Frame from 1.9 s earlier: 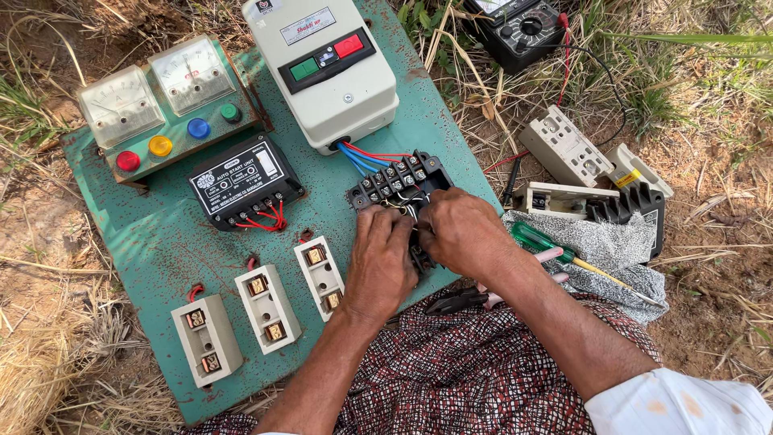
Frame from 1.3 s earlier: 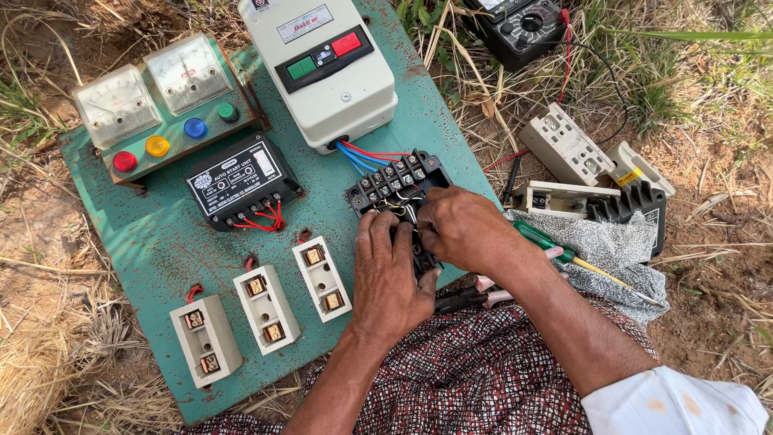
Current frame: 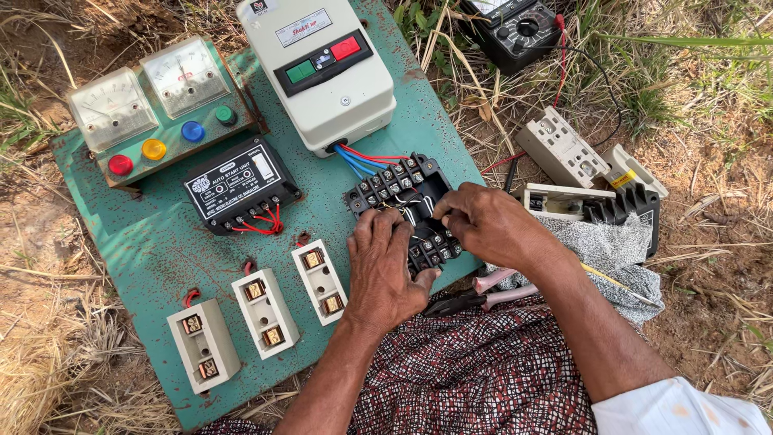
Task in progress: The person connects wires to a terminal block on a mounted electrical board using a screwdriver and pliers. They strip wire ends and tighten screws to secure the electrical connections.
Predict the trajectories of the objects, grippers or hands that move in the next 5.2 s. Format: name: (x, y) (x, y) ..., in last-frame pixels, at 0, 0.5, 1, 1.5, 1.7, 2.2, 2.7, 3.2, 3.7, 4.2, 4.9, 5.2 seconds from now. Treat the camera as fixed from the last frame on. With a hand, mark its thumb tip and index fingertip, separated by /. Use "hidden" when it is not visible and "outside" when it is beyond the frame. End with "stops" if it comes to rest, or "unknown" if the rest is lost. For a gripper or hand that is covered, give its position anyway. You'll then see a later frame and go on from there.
green-handled screwdriver with yellow shaft: (587, 267) (557, 252) (539, 226) (534, 213) (513, 227) (512, 238) (498, 243) (468, 264) (460, 280) (454, 289) (451, 280) (434, 290)
left hand: (435, 279)/(408, 230) (436, 278)/(408, 231) (429, 275)/(408, 230) (431, 275)/(414, 232) (432, 274)/(413, 231) (428, 273)/(407, 217) (431, 271)/(410, 219) (431, 269)/(413, 220) (433, 269)/(416, 222) (431, 268)/(417, 221) (435, 268)/(420, 222) (433, 268)/(426, 229)
right hand: (454, 222)/(440, 215) (546, 237)/(542, 233) (535, 232)/(542, 225) (630, 149)/(576, 181) (607, 166)/(551, 208) (582, 178)/(528, 231) (543, 187)/(505, 233) (478, 219)/(472, 182) (450, 240)/(461, 205) (463, 244)/(466, 192) (450, 248)/(449, 204) (452, 251)/(433, 203)

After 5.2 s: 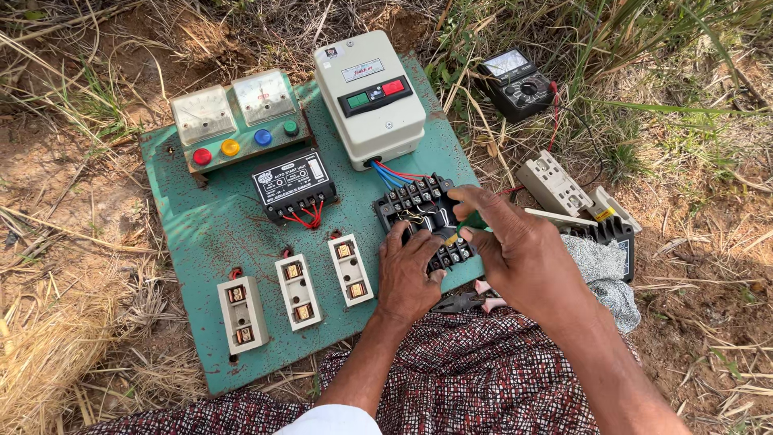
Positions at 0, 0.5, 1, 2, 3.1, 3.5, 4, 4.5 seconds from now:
green-handled screwdriver with yellow shaft: (469, 227) (454, 235) (463, 239) (476, 226) (453, 226) (466, 236) (458, 227) (467, 231)
left hand: (441, 277)/(438, 242) (440, 276)/(437, 243) (442, 281)/(438, 246) (445, 277)/(443, 242) (443, 279)/(441, 241) (446, 283)/(443, 241) (460, 243)/(455, 241) (450, 259)/(450, 250)
right hand: (468, 237)/(457, 197) (449, 199)/(442, 212) (520, 205)/(490, 236) (500, 181)/(482, 213) (456, 202)/(470, 234) (522, 190)/(506, 224) (462, 192)/(455, 213) (478, 183)/(466, 218)

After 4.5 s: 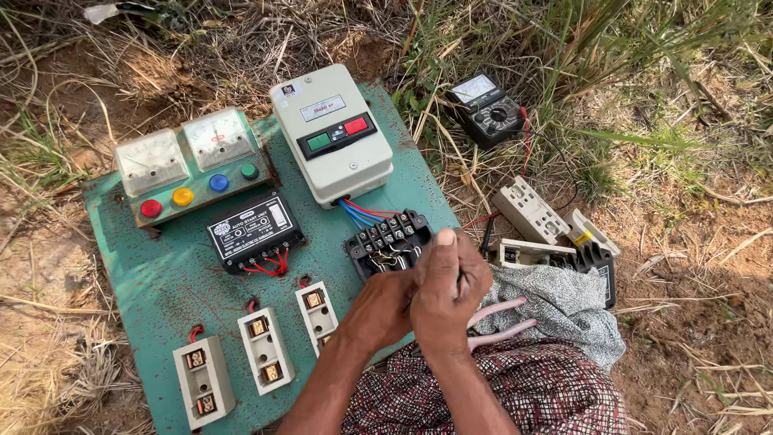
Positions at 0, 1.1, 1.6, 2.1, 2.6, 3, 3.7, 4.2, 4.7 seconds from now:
left hand: (422, 304)/(422, 293) (447, 268)/(444, 266) (437, 261)/(432, 253) (435, 275)/(437, 264) (442, 285)/(436, 279) (446, 265)/(442, 264) (438, 283)/(436, 276) (438, 289)/(432, 270) (443, 291)/(437, 268)
right hand: (440, 237)/(431, 272) (396, 245)/(424, 277) (406, 215)/(417, 249) (381, 271)/(421, 292) (409, 227)/(422, 270) (404, 271)/(439, 293) (409, 238)/(418, 275) (397, 232)/(414, 268) (400, 233)/(424, 269)

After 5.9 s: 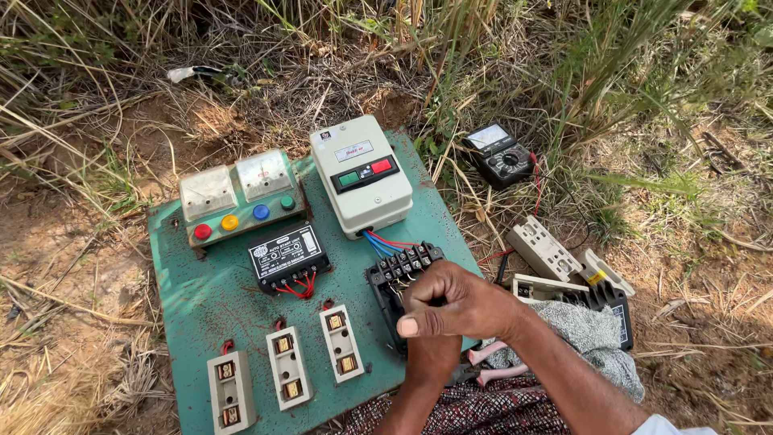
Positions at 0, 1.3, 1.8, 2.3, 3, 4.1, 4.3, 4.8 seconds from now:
green-handled screwdriver with yellow shaft: hidden hidden hidden hidden (514, 317) (498, 245) (471, 287) (456, 281)
left hand: (458, 298)/(452, 307) (398, 287)/(430, 310) (473, 305)/(475, 296) (405, 295)/(400, 259) (403, 302)/(399, 251) (406, 302)/(415, 283) (442, 308)/(455, 285) (441, 291)/(449, 280)
right hand: (404, 319)/(446, 319) (396, 287)/(443, 314) (445, 246)/(460, 283) (448, 267)/(447, 258) (436, 325)/(429, 305) (491, 251)/(480, 232) (481, 207)/(462, 206) (458, 215)/(440, 218)

